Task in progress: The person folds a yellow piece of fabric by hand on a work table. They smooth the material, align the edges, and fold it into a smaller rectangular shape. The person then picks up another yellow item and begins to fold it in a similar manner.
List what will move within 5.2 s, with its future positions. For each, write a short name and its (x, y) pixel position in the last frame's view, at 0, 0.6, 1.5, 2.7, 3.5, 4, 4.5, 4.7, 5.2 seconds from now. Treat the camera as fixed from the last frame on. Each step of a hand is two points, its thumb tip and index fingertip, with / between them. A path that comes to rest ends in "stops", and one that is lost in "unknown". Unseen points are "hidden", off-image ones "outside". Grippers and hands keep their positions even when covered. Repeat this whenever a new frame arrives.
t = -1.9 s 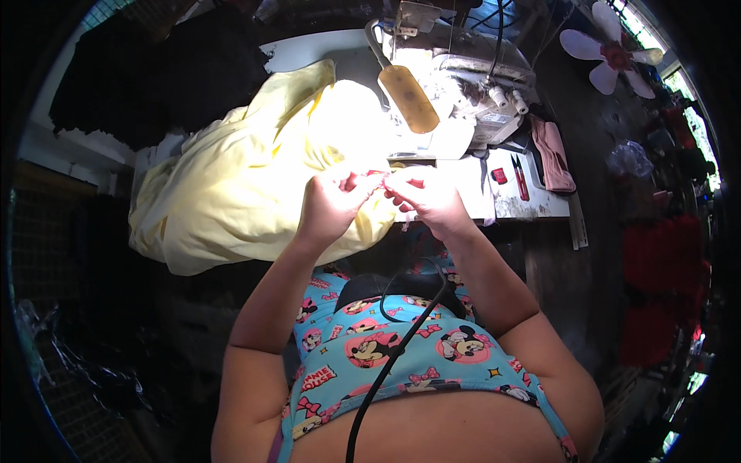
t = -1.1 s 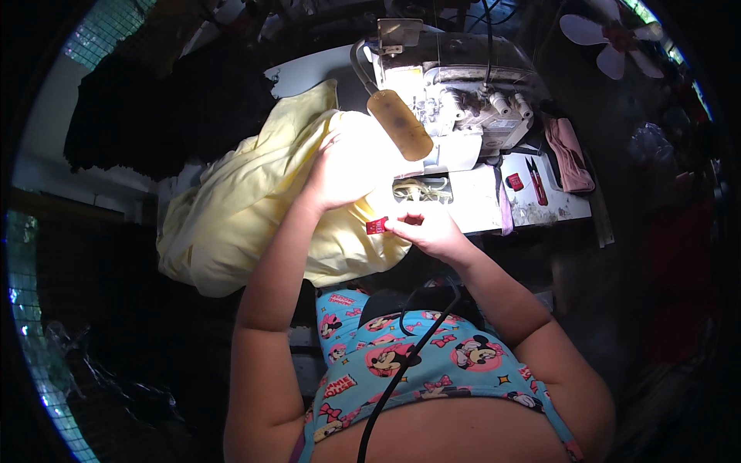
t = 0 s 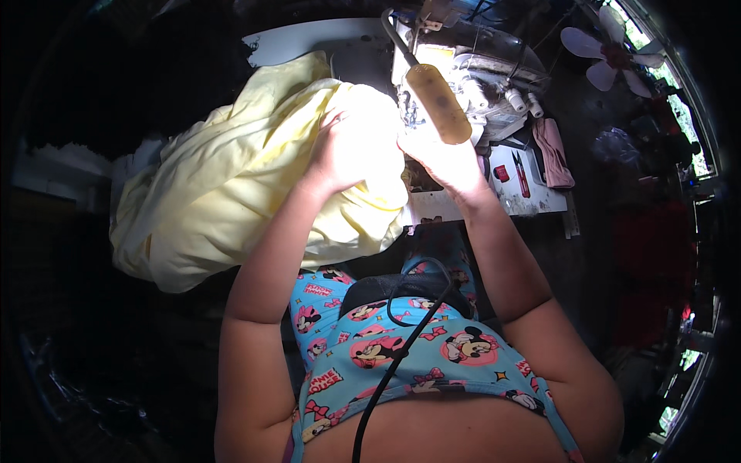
yellow shirt: (284, 168) (276, 171) (276, 174) (302, 173) (308, 169) (315, 188) stops
left hand: (386, 148)/(386, 132) (388, 138)/(386, 124) (376, 134)/(372, 120) (370, 142)/(368, 127) (386, 158)/(375, 134) (338, 147)/(337, 125) (337, 138)/(338, 119) (339, 135)/(341, 118) (361, 132)/(356, 120)
right hand: (402, 141)/(405, 124) (407, 141)/(410, 122) (398, 173)/(386, 159) (395, 177)/(385, 165) (401, 188)/(393, 167) (395, 178)/(396, 147) (390, 177)/(401, 137) (389, 176)/(400, 138) (402, 177)/(401, 160)

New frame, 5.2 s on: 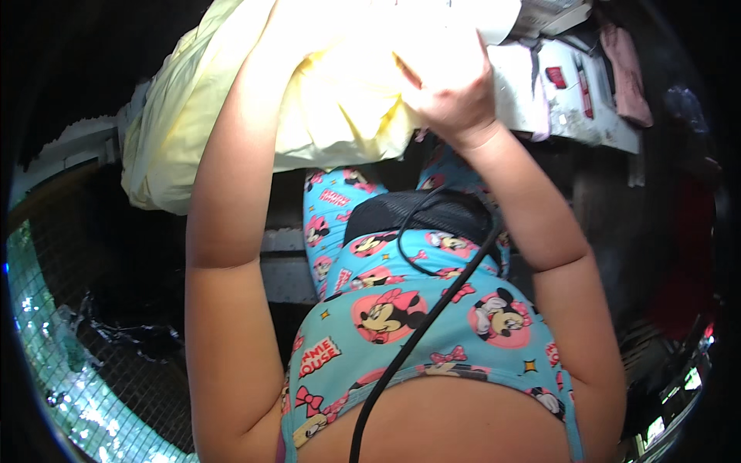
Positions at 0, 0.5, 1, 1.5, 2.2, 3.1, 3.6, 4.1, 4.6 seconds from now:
yellow shirt: (289, 87) (301, 64) (296, 65) (300, 73) (265, 70) (283, 98) (251, 103) (278, 99) (267, 96)
red thread snips: (584, 88) (584, 88) (584, 88) (584, 88) (584, 88) (584, 88) (584, 88) (580, 76) (570, 70)
left hand: (352, 13)/(344, 1) (355, 16)/(346, 5) (357, 4)/outside (361, 0)/outside (361, 1)/outside outside outside (258, 30)/(272, 16) (277, 48)/outside
right hand: (402, 63)/(399, 41) (399, 67)/(398, 46) (398, 59)/(401, 44) (396, 57)/(398, 38) (396, 47)/(402, 33) (299, 28)/(295, 17) (253, 41)/(232, 25) (575, 90)/(579, 77) (575, 76)/(577, 67)

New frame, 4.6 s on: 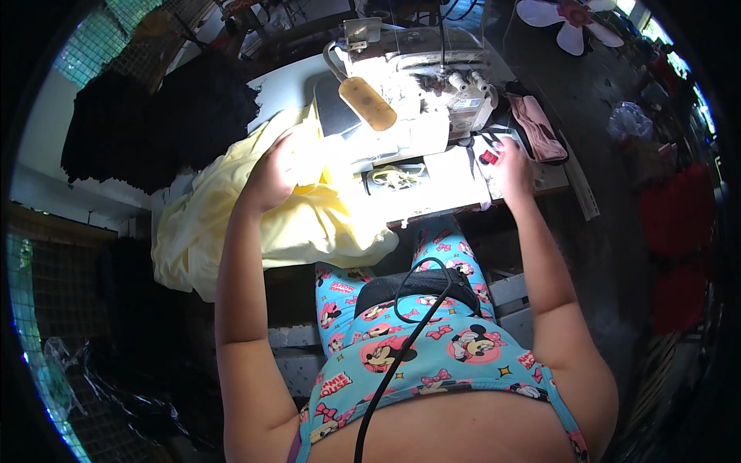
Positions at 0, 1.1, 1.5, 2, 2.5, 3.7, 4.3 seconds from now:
yellow shirt: (295, 203) (292, 201) (283, 198) (230, 228) hidden (293, 360) (293, 360)
yellow shirt: hidden hidden (184, 272) (184, 272) (184, 272) (209, 202) (179, 236)
red thread snips: (498, 148) hidden hidden hidden hidden (484, 162) (497, 165)
left hand: (307, 166)/(300, 130) (306, 174)/(294, 139) (390, 191)/(397, 165) (107, 262)/(96, 252) unknown
right hand: (502, 151)/(503, 143) (369, 143)/(378, 141) (483, 166)/(485, 158) (489, 153)/(492, 152) (490, 146)/(493, 143) (488, 158)/(485, 150) (220, 136)/(229, 131)

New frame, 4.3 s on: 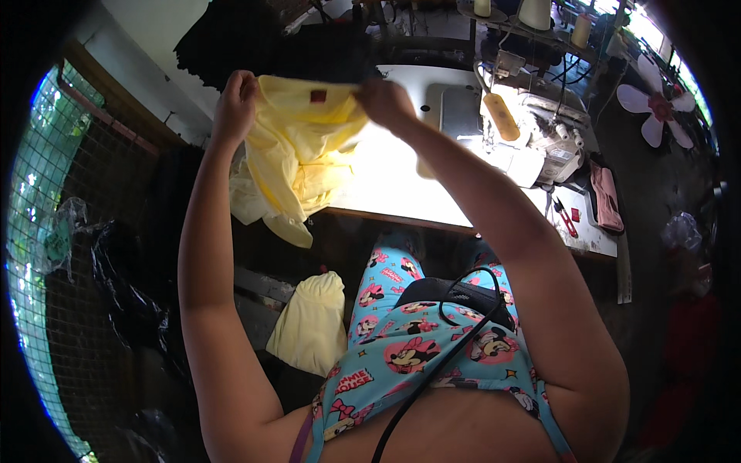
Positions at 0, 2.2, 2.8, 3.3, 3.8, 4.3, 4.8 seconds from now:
yellow shirt: (303, 145) hidden hidden (257, 88) hidden hidden hidden
yellow shirt: (245, 197) (270, 185) (187, 138) (158, 207) (192, 194) (184, 209) (228, 198)
left hand: (257, 80)/(259, 83) (342, 122)/(328, 110) (89, 98)/(96, 93) (68, 117)/(78, 111) unknown

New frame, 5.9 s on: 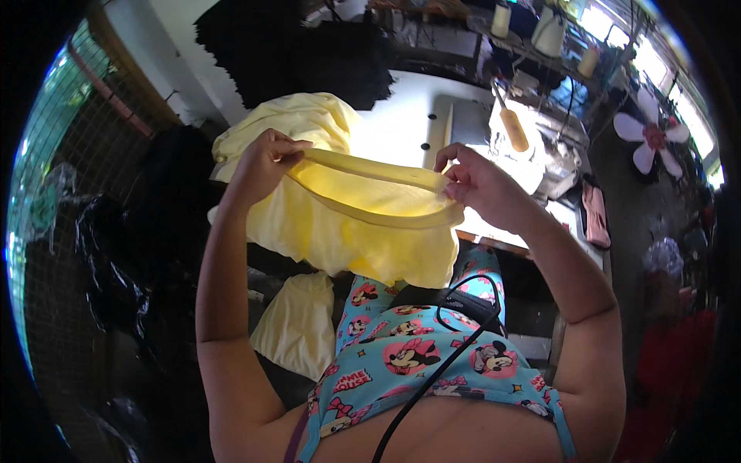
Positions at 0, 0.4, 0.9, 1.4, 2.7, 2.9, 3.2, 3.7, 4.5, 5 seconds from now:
yellow shirt: (353, 226) (400, 226) (389, 226) (335, 224) (356, 164) (356, 166) (360, 165) (357, 169) (361, 161) (366, 165)
left hand: (299, 155)/(303, 145) (337, 158)/(348, 161) (327, 190)/(323, 178) (236, 193)/(237, 187) (419, 202)/(424, 184) (423, 191)/(423, 184) (425, 187)/(425, 183) (415, 174)/(416, 175) (418, 186)/(416, 179) (402, 223)/(399, 216)
right hand: (443, 188)/(436, 171) (463, 199)/(452, 195) (451, 202)/(451, 188) (355, 180)/(356, 174) (422, 207)/(425, 192) (430, 213)/(439, 198) (435, 204)/(441, 189) (429, 220)/(429, 222) (419, 206)/(414, 205) (423, 222)/(427, 220)

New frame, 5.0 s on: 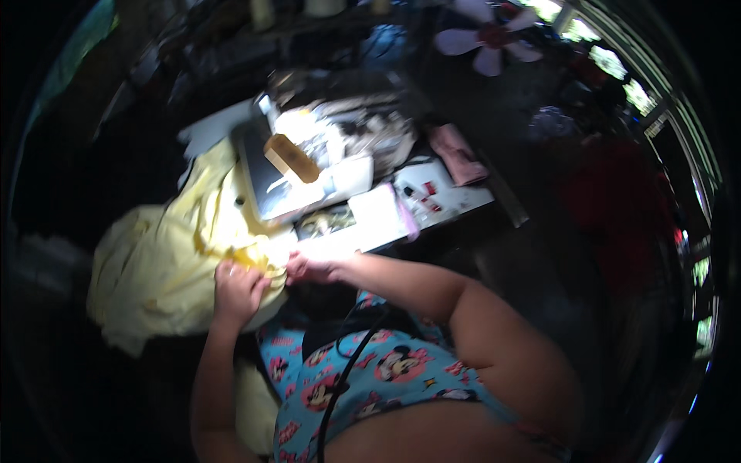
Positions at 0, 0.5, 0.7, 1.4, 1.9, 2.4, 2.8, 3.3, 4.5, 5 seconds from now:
yellow shirt: (203, 255) (196, 270) (195, 268) (198, 267) (198, 264) (209, 269) stops
left hand: (265, 286)/(259, 282) (270, 279)/(266, 275) (268, 272)/(267, 267) (268, 265)/(270, 254) (265, 261)/(263, 255) (225, 234)/(228, 228) (208, 252)/(205, 248) (204, 231)/(205, 231) (184, 228)/(180, 219) (186, 222)/(185, 222)
right hand: (283, 269)/(286, 265) (288, 258)/(286, 256) (285, 262)/(280, 256) (281, 262)/(272, 247) (274, 265)/(278, 258) (283, 260)/(281, 256) (292, 265)/(290, 265) (301, 257)/(300, 259) (303, 257)/(303, 255) (296, 272)/(295, 265)

